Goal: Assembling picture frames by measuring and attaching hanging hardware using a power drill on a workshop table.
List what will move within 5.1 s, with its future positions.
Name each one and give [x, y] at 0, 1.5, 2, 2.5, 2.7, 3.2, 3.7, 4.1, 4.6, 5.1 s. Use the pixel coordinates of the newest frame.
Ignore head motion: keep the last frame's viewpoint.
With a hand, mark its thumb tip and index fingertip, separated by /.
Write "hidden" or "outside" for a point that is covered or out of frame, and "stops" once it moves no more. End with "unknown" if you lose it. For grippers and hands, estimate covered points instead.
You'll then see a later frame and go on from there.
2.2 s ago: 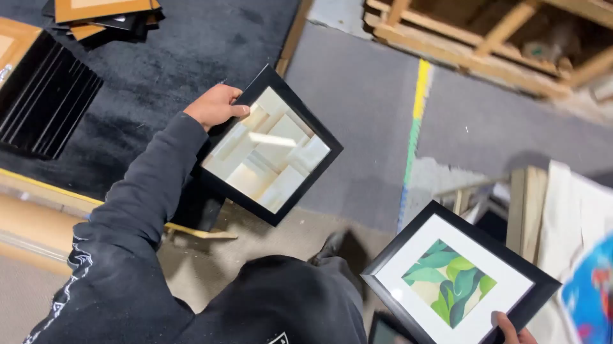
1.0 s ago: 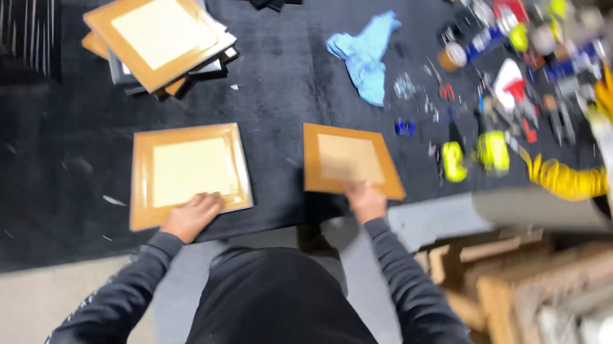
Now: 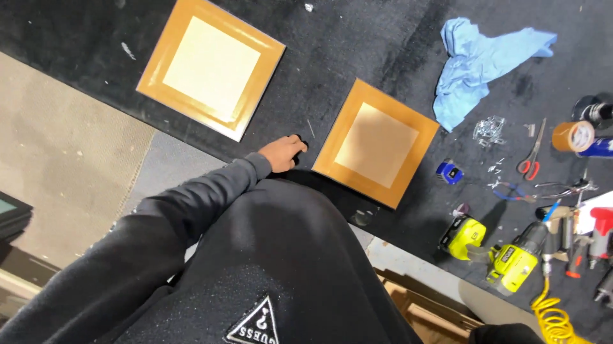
blue tape measure: [449, 172] [348, 175] [284, 175] [283, 163] [285, 164] [287, 168] [293, 171] [299, 187] [357, 216] hidden
left hand: [292, 160]/[304, 150] [364, 200]/[373, 169] [292, 185]/[292, 188] [298, 166]/[293, 175] [302, 168]/[296, 175] [304, 169]/[303, 176] [302, 174]/[302, 178] [308, 190]/[300, 195] [373, 219]/[362, 221] [422, 194]/[411, 192]
right hand: [343, 157]/[349, 142] [334, 188]/[346, 170] [364, 194]/[366, 192] [354, 184]/[361, 185] [356, 187]/[361, 188] [356, 187]/[358, 188] [352, 193]/[355, 192] [350, 215]/[349, 212] [409, 221]/[407, 216] [465, 164]/[481, 164]

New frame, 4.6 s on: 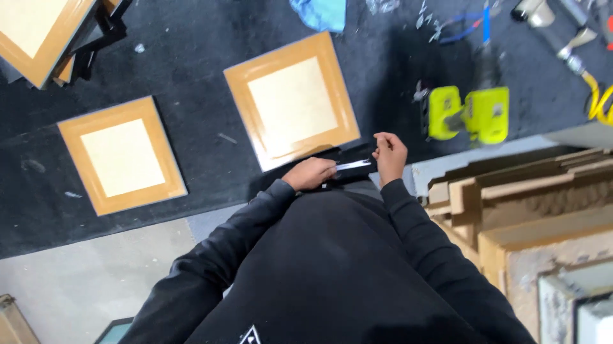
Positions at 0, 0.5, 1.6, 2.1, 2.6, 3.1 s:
blue tape measure: [328, 173] hidden [358, 43] stops
small metal picture hanger: hidden hidden [384, 14] [317, 140] [311, 151] [308, 153]
left hand: [337, 168]/[330, 176] [365, 108]/[355, 115] [284, 139]/[284, 130] [327, 148]/[318, 139] [308, 153]/[304, 149] [309, 154]/[303, 150]
right hand: [380, 138]/[375, 136] [401, 35]/[414, 21] [382, 29]/[389, 31] [314, 143]/[314, 134] [316, 146]/[314, 142] [318, 151]/[315, 145]

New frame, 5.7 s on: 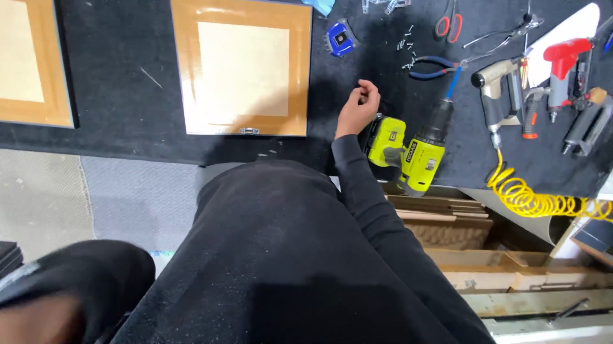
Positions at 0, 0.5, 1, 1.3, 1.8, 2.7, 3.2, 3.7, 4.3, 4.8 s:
lime green cordless drill: [417, 156] [417, 156] [417, 156] [423, 153] [427, 151] [430, 150] [431, 155] [417, 178] [358, 204] [227, 201]
small silver screw: hidden hidden hidden hidden hidden hidden [404, 28] [366, 66] [273, 109] [245, 130]
right hand: [361, 91]/[361, 84] [337, 106]/[336, 100] [352, 167]/[354, 167] [375, 153]/[401, 159] [389, 141]/[407, 139] [377, 139]/[394, 140] [379, 136]/[400, 140] [370, 166]/[377, 151] [342, 189]/[349, 178] [283, 178]/[298, 174]

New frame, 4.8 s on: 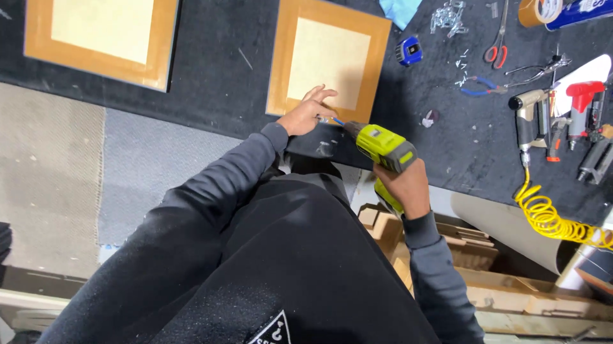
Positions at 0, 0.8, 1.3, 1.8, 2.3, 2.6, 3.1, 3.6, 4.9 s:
lime green cordless drill: [383, 148] [367, 142] [362, 138] [360, 138] [361, 136] [361, 136] [358, 135] [354, 137] [447, 174]
left hand: [317, 117]/[338, 115] [316, 119]/[335, 123] [322, 115]/[327, 88] [322, 115]/[327, 82] [323, 116]/[327, 82] [324, 117]/[327, 81] [323, 117]/[326, 81] [324, 118]/[327, 83] [442, 69]/[448, 63]
right hand: [375, 159]/[385, 158] [350, 157]/[375, 149] [355, 158]/[364, 141] [354, 156]/[365, 141] [356, 154]/[364, 137] [356, 153]/[363, 137] [353, 153]/[361, 138] [353, 154]/[372, 147] [437, 169]/[443, 164]

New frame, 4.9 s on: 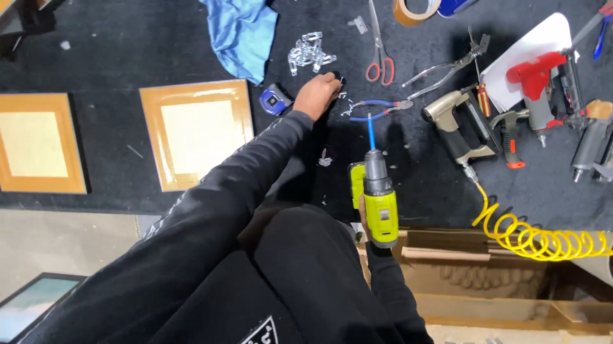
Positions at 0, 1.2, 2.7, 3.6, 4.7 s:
lime green cordless drill: [377, 205] [339, 205] [203, 205] [191, 203] [193, 200]
small silver screw: [340, 88] [217, 182] [203, 184] [159, 198] [163, 195]
left hand: [335, 97]/[334, 91] [214, 182]/[217, 180] [222, 175]/[235, 173] [216, 170]/[227, 162] [202, 173]/[214, 163]
right hand: [368, 200]/[367, 196] [322, 218]/[339, 192] [191, 223]/[216, 215] [179, 226]/[206, 211] [182, 223]/[206, 207]

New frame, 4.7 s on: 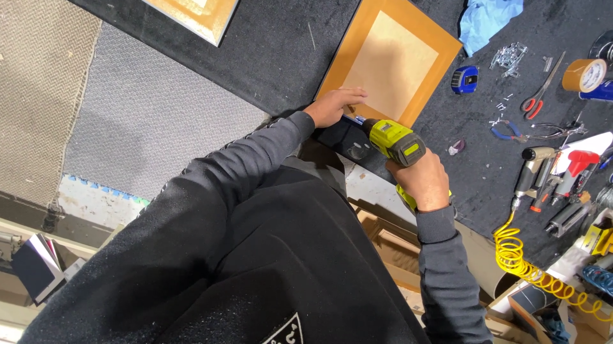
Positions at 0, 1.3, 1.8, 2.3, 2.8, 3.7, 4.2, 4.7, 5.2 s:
black picture frame with green leaf print: [389, 66] [389, 66] [386, 84] [365, 115] [433, 110] [395, 102] [319, 9] outside outside
lime green cordless drill: [396, 142] [393, 147] [470, 164] [467, 170] [459, 168] [489, 192] stops
left hand: [341, 103]/[367, 103] [332, 107]/[361, 101] [353, 157]/[365, 123] [343, 149]/[347, 151] [484, 81]/[459, 73] [380, 30]/[387, 21] outside outside outside
right hand: [383, 161]/[405, 155] [387, 166]/[401, 150] [452, 169]/[456, 158] [454, 169]/[462, 162] [429, 180]/[458, 175] [473, 164]/[445, 147] [410, 92]/[388, 61] [355, 38]/[330, 8] outside

